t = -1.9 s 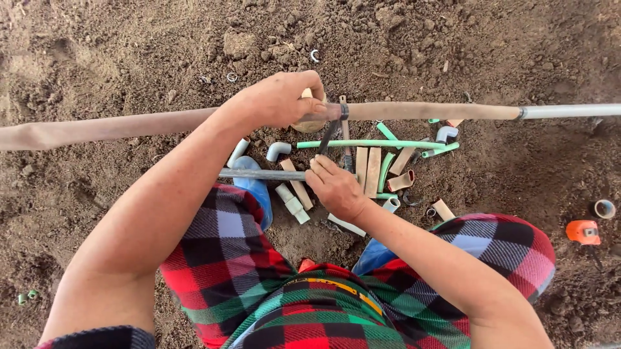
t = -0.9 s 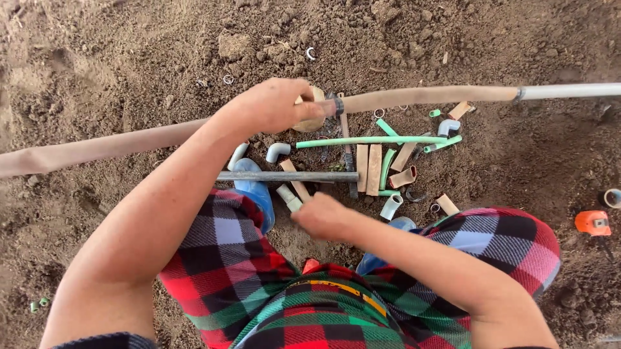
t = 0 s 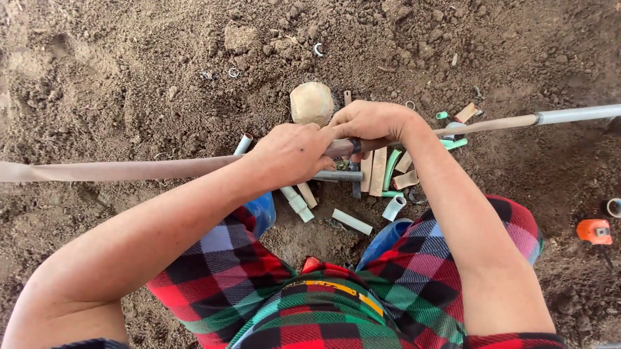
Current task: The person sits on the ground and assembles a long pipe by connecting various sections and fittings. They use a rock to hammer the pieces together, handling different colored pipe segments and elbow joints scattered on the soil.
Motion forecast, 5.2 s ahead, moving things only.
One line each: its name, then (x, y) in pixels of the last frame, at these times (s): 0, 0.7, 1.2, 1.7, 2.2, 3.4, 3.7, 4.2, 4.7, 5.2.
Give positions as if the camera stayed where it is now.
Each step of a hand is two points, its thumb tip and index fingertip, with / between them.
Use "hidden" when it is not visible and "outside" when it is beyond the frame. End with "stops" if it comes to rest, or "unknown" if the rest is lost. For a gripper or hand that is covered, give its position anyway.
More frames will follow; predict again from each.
long tan and grey hose: (345, 147) (368, 136) (373, 129) (375, 132) (375, 108) (375, 106) (372, 103) (375, 114) (373, 112) (365, 117)
black rubber strip: (355, 145) (350, 114) (349, 142) (354, 148) (370, 129) (347, 120) (350, 123) (354, 128) (348, 137) (335, 140)
left hand: (333, 167)/(323, 142) (327, 157)/(314, 143) (329, 136)/(317, 132) (330, 135)/(327, 123) (323, 117)/(312, 106) (331, 116)/(314, 106) (330, 112)/(309, 105) (338, 117)/(316, 115) (337, 111)/(316, 121) (337, 115)/(303, 129)
right hand: (333, 139)/(334, 146) (352, 97)/(355, 83) (344, 165)/(334, 165) (348, 177)/(336, 178) (383, 153)/(369, 144) (336, 145)/(336, 137) (350, 146)/(347, 150) (355, 157)/(362, 168) (349, 170)/(354, 183) (337, 185)/(340, 160)

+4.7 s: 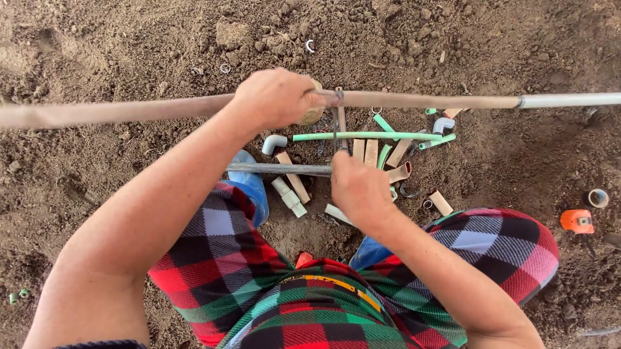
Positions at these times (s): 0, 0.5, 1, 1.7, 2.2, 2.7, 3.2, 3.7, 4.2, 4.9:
long tan and grey hose: (359, 99) (352, 104) (354, 85) (355, 128) (356, 126) (347, 113) (344, 107) (347, 107) (345, 107) (358, 121)
black rubber strip: (336, 124) (324, 131) (313, 112) (346, 127) (336, 106) (411, 130) (387, 156) (382, 160) (377, 164) (366, 175)
left hand: (325, 97)/(305, 109) (325, 102)/(293, 117) (332, 86)/(301, 91) (330, 136)/(310, 128) (327, 140)/(306, 133) (314, 117)/(299, 121) (308, 115)/(298, 106) (313, 116)/(303, 108) (311, 116)/(300, 107) (305, 142)/(287, 128)
right hand: (338, 157)/(343, 169) (327, 175)/(329, 150) (296, 230)/(294, 215) (323, 110)/(334, 134) (325, 94)/(320, 77) (420, 133)/(410, 112) (395, 180)/(391, 179) (394, 170)/(391, 167) (390, 174)/(389, 172) (555, 100)/(536, 107)

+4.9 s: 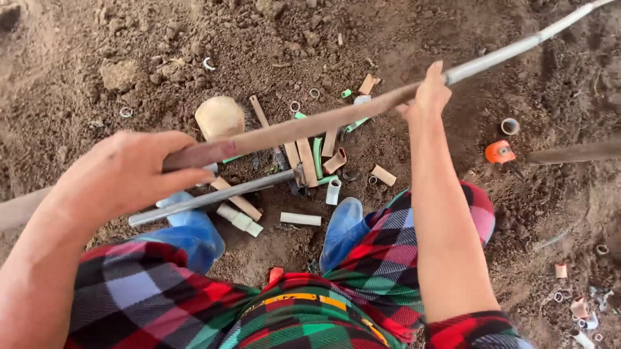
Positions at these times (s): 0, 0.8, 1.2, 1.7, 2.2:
long tan and grey hose: (266, 138) (218, 144) (190, 116) (204, 134) (219, 132)
left hand: (205, 179)/(184, 170) (183, 187)/(168, 173) (156, 144)/(145, 138) (210, 159)/(190, 133) (221, 153)/(210, 129)
right hand: (437, 66)/(428, 76) (375, 60)/(391, 67) (393, 29)/(383, 50) (298, 72)/(301, 81) (303, 94)/(297, 90)

